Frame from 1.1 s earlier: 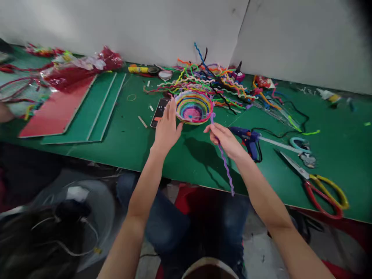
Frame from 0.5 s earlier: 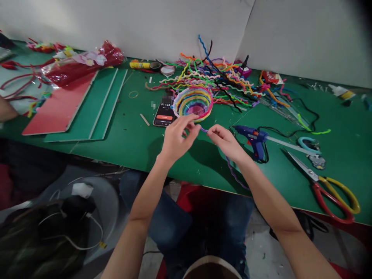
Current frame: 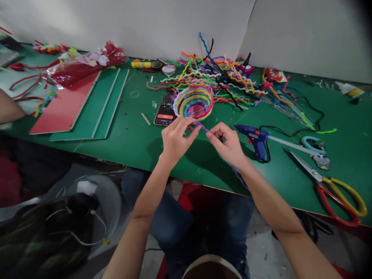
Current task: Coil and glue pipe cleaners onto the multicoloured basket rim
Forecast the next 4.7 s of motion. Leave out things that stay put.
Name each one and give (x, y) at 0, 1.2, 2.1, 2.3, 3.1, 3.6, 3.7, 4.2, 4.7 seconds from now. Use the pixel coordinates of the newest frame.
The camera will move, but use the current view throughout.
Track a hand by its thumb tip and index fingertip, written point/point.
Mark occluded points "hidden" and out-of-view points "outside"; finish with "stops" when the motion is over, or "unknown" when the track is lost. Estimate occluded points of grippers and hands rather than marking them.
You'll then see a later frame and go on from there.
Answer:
purple pipe cleaner: (235, 170) (206, 134) (202, 138) (199, 141) (198, 140) (192, 137) (192, 134) (203, 136) (203, 137)
left hand: (199, 126)/(197, 122) (194, 137)/(194, 127) (200, 138)/(198, 137) (198, 140)/(194, 142) (188, 137)/(188, 138) (176, 135)/(177, 138) (178, 132)/(179, 130) (198, 135)/(200, 134) (200, 136)/(196, 137)
right hand: (207, 134)/(210, 138) (209, 135)/(212, 140) (203, 140)/(206, 144) (202, 142)/(209, 149) (206, 140)/(206, 141) (202, 140)/(201, 137) (204, 137)/(203, 139) stops

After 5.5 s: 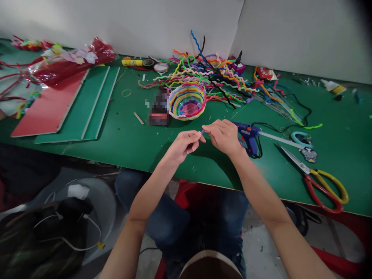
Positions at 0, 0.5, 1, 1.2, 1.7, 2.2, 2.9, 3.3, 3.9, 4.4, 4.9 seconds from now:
purple pipe cleaner: (202, 132) (199, 127) (200, 130) (200, 133) (199, 128) (199, 132) (192, 136) (178, 136) (160, 129) (171, 139) (194, 154)
left hand: (205, 131)/(204, 144) (191, 127)/(195, 120) (193, 130)/(196, 134) (196, 135)/(196, 143) (190, 130)/(193, 123) (195, 133)/(193, 133) (181, 139)/(180, 144) (150, 137)/(150, 142) (106, 118)/(116, 114) (128, 122)/(125, 115) (157, 143)/(157, 140)
right hand: (205, 130)/(201, 129) (202, 130)/(202, 134) (206, 130)/(202, 130) (206, 130)/(204, 131) (205, 129)/(205, 132) (203, 133)/(201, 134) (206, 134)/(204, 133) (203, 136)/(205, 136) (203, 134)/(198, 135) (214, 144)/(215, 145) (234, 163)/(247, 167)

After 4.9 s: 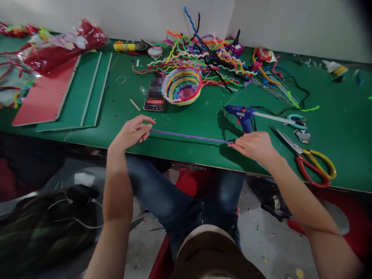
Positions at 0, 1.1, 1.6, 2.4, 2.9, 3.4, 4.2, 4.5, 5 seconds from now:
purple pipe cleaner: (191, 137) (198, 139) (196, 142) (202, 155) (209, 148) (206, 147) (210, 151) (209, 148) (212, 144)
left hand: (154, 127)/(155, 125) (192, 144)/(193, 137) (206, 143)/(210, 144) (198, 154)/(197, 161) (194, 152)/(196, 152) (194, 145)/(195, 144) (186, 160)/(184, 164) (176, 150)/(174, 153) (157, 129)/(164, 124)
right hand: (229, 145)/(242, 149) (229, 149)/(231, 149) (232, 150)/(231, 153) (233, 154)/(238, 161) (235, 146)/(242, 151) (222, 153)/(222, 151) (240, 145)/(236, 147) (246, 149)/(246, 149) (247, 148)/(248, 145)

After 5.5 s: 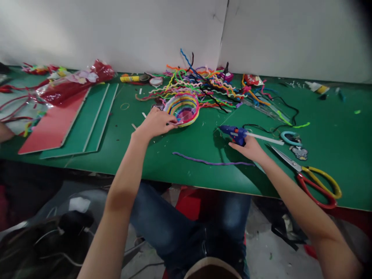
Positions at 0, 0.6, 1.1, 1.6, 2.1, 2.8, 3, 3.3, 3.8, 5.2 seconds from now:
multicoloured coiled basket: (182, 110) (194, 115) (193, 118) stops
left hand: (176, 126)/(176, 124) (194, 132)/(189, 128) (197, 138)/(192, 134) (198, 138)/(193, 134) (198, 138)/(193, 135) (197, 139)/(193, 136) (197, 139)/(193, 136) (197, 139)/(193, 136) (198, 140)/(193, 137) (195, 140)/(191, 140)

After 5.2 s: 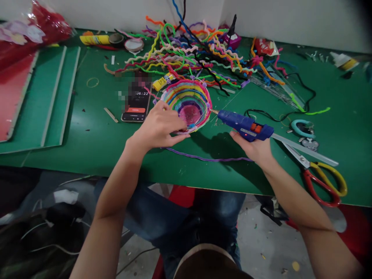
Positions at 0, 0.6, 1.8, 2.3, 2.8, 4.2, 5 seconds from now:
purple pipe cleaner: (208, 160) (208, 160) (208, 160) (205, 151) (213, 129) (218, 120) (221, 120)
multicoloured coiled basket: (186, 106) (186, 106) (179, 101) (178, 106) (177, 118) stops
blue hot glue gun: (246, 126) (246, 127) (244, 115) stops
left hand: (188, 133)/(183, 132) (188, 134)/(182, 133) (174, 120)/(173, 114) (171, 125)/(170, 122) (171, 131)/(166, 128) (175, 123)/(161, 130) (170, 125)/(160, 130)
right hand: (229, 131)/(240, 137) (229, 132)/(240, 139) (257, 131)/(271, 138) (179, 154)/(180, 155) (199, 130)/(198, 130) (204, 125)/(199, 125) (196, 125)/(191, 123)

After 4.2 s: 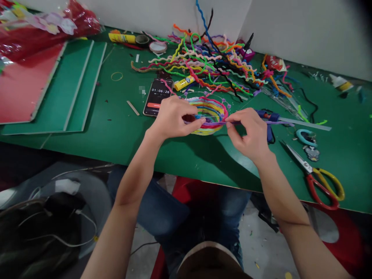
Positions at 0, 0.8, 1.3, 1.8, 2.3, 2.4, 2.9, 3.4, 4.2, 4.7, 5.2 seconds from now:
purple pipe cleaner: (241, 121) (244, 121) (243, 118) (211, 112) (211, 110) (211, 109) (212, 109) (212, 112) (210, 116) stops
multicoloured coiled basket: (205, 115) (203, 116) (199, 117) (196, 116) (201, 114) (201, 114) (202, 113) (201, 112) (201, 113) stops
left hand: (204, 119)/(188, 125) (199, 121)/(187, 125) (197, 118)/(184, 122) (189, 99)/(190, 91) (202, 115)/(199, 106) (202, 115)/(199, 106) (203, 111)/(198, 109) (196, 110)/(193, 105) (189, 115)/(195, 117) (191, 116)/(196, 114) (194, 111)/(197, 114)
right hand: (229, 124)/(224, 123) (221, 124)/(217, 122) (219, 120)/(216, 120) (214, 117)/(216, 105) (217, 111)/(226, 100) (217, 110)/(226, 99) (217, 108)/(227, 100) (217, 113)/(227, 104) (214, 118)/(223, 109) (217, 117)/(227, 108) (216, 115)/(226, 106)

